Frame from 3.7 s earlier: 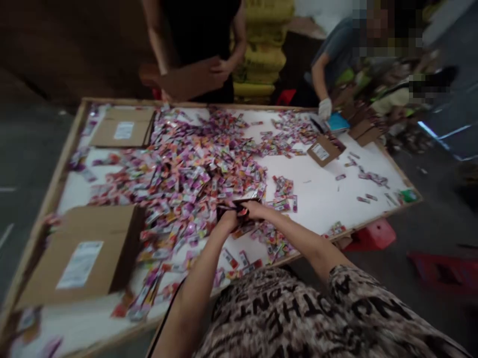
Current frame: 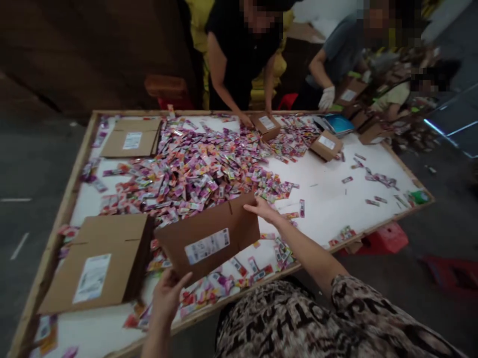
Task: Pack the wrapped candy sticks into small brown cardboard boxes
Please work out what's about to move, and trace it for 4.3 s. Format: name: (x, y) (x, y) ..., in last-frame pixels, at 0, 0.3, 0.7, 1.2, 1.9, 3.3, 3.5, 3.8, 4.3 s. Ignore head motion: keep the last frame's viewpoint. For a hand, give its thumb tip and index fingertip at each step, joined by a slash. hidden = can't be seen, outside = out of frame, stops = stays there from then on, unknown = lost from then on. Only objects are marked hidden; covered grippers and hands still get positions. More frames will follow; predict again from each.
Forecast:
small brown cardboard box: (209, 239) (266, 243) (288, 238) (303, 241) (304, 259) (235, 202) (253, 210) (252, 225) (255, 225)
bunch of wrapped candy sticks: hidden hidden hidden hidden hidden (259, 199) (271, 201) (247, 213) (254, 215)
left hand: (190, 272)/(182, 267) (235, 249)/(231, 245) (260, 239)/(250, 233) (297, 255)/(289, 238) (299, 255)/(296, 256) (231, 223)/(222, 223) (245, 230)/(237, 227) (262, 234)/(254, 233) (249, 228)/(249, 216)
right hand: (244, 205)/(245, 199) (275, 218)/(276, 210) (290, 213)/(289, 202) (302, 226)/(297, 218) (308, 253)/(303, 251) (249, 192)/(249, 191) (265, 202)/(265, 200) (263, 223)/(256, 217) (264, 212)/(255, 205)

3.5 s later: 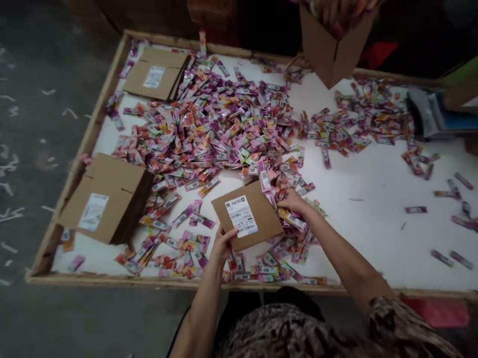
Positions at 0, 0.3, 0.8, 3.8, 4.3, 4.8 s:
small brown cardboard box: (247, 215) (249, 220) (259, 215) (391, 156) stops
small brown cardboard box: (102, 197) (102, 197) (102, 197) (105, 200) (133, 210) (177, 219)
bunch of wrapped candy sticks: (282, 204) (242, 212) (245, 224) hidden hidden hidden
left hand: (236, 228)/(231, 217) (254, 240)/(249, 231) (235, 235)/(241, 219) (97, 219)/(84, 230) (124, 235)/(123, 234) (145, 244)/(137, 239)
right hand: (274, 202)/(275, 200) (257, 234)/(251, 222) (256, 230)/(249, 214) (253, 235)/(250, 231) (219, 205)/(223, 195) (215, 213)/(227, 198)

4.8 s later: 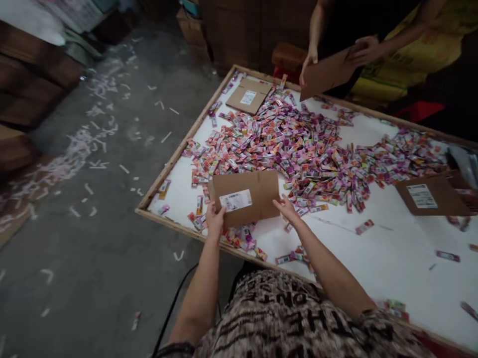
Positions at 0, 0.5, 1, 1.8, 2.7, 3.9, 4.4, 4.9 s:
small brown cardboard box: (245, 197) (325, 239) (347, 249) (341, 277) (331, 271) (334, 219) (306, 193) (301, 202)
left hand: (227, 206)/(220, 202) (298, 235)/(294, 226) (333, 253)/(318, 220) (318, 250)/(315, 237) (330, 265)/(328, 260) (296, 224)/(282, 210) (288, 206)/(273, 205) (295, 210)/(292, 210)
right hand: (273, 201)/(280, 193) (354, 221)/(348, 222) (344, 247)/(349, 232) (346, 269)/(342, 256) (322, 267)/(321, 260) unknown

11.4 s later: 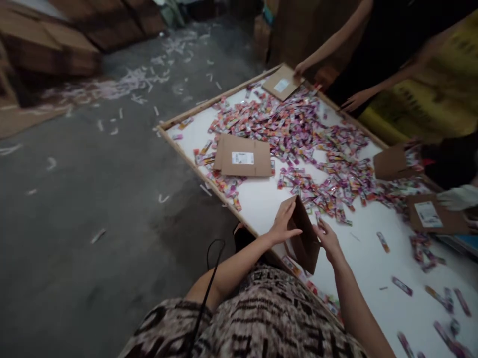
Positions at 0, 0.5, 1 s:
left hand: (304, 232)/(299, 205) (290, 247)/(289, 233) (293, 230)/(291, 217)
right hand: (313, 223)/(316, 219) (315, 249)/(318, 236) (310, 236)/(314, 229)

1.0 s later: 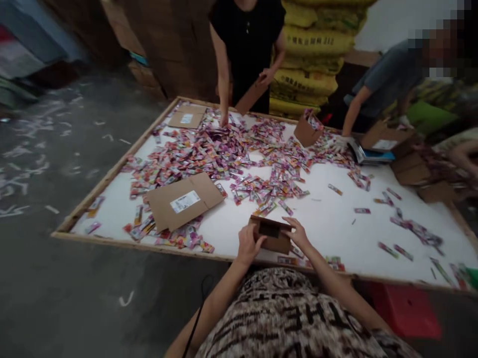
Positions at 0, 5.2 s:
small brown cardboard box: (270, 235) outside
left hand: (264, 237)/(256, 226) outside

